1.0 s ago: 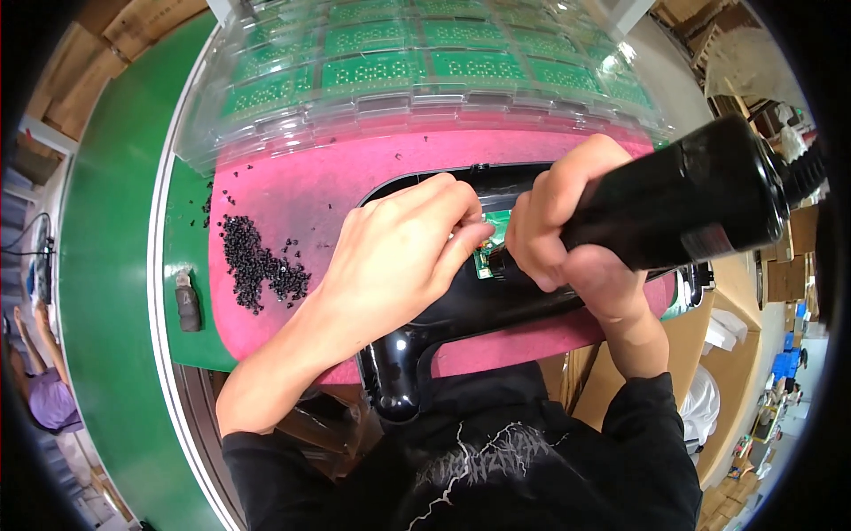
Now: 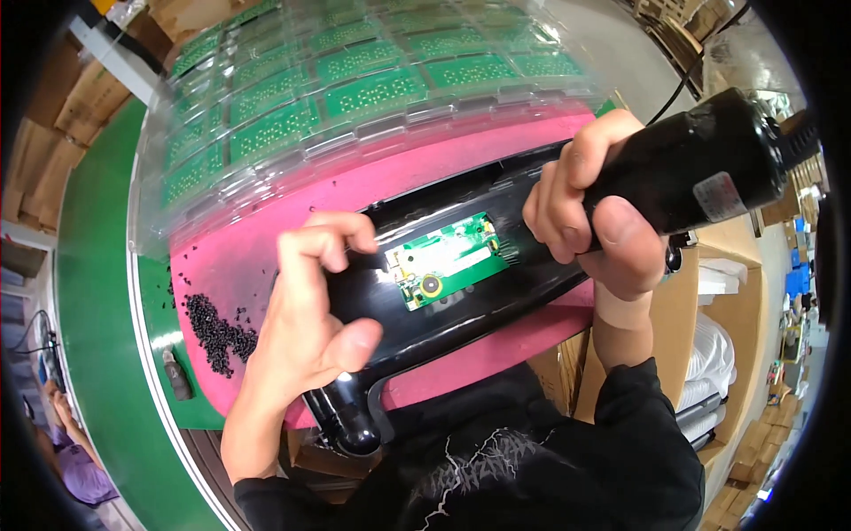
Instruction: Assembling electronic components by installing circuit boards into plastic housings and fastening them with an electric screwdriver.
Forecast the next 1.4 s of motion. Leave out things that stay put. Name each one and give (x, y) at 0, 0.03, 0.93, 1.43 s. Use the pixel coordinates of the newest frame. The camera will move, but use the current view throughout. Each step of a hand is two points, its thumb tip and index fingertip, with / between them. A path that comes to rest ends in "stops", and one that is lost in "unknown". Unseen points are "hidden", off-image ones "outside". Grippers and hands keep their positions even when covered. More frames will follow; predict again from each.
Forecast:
black electric screwdriver: (658, 177) (653, 177) (603, 154) (584, 135)
black plastic housing with green circuit board: (461, 269) (461, 269) (466, 284) (459, 286)
left hand: (403, 344)/(344, 247) (396, 329)/(327, 259) (349, 258)/(343, 238) (370, 282)/(357, 277)
right hand: (600, 217)/(581, 159) (592, 214)/(577, 160) (613, 103)/(575, 102) (609, 130)/(664, 83)

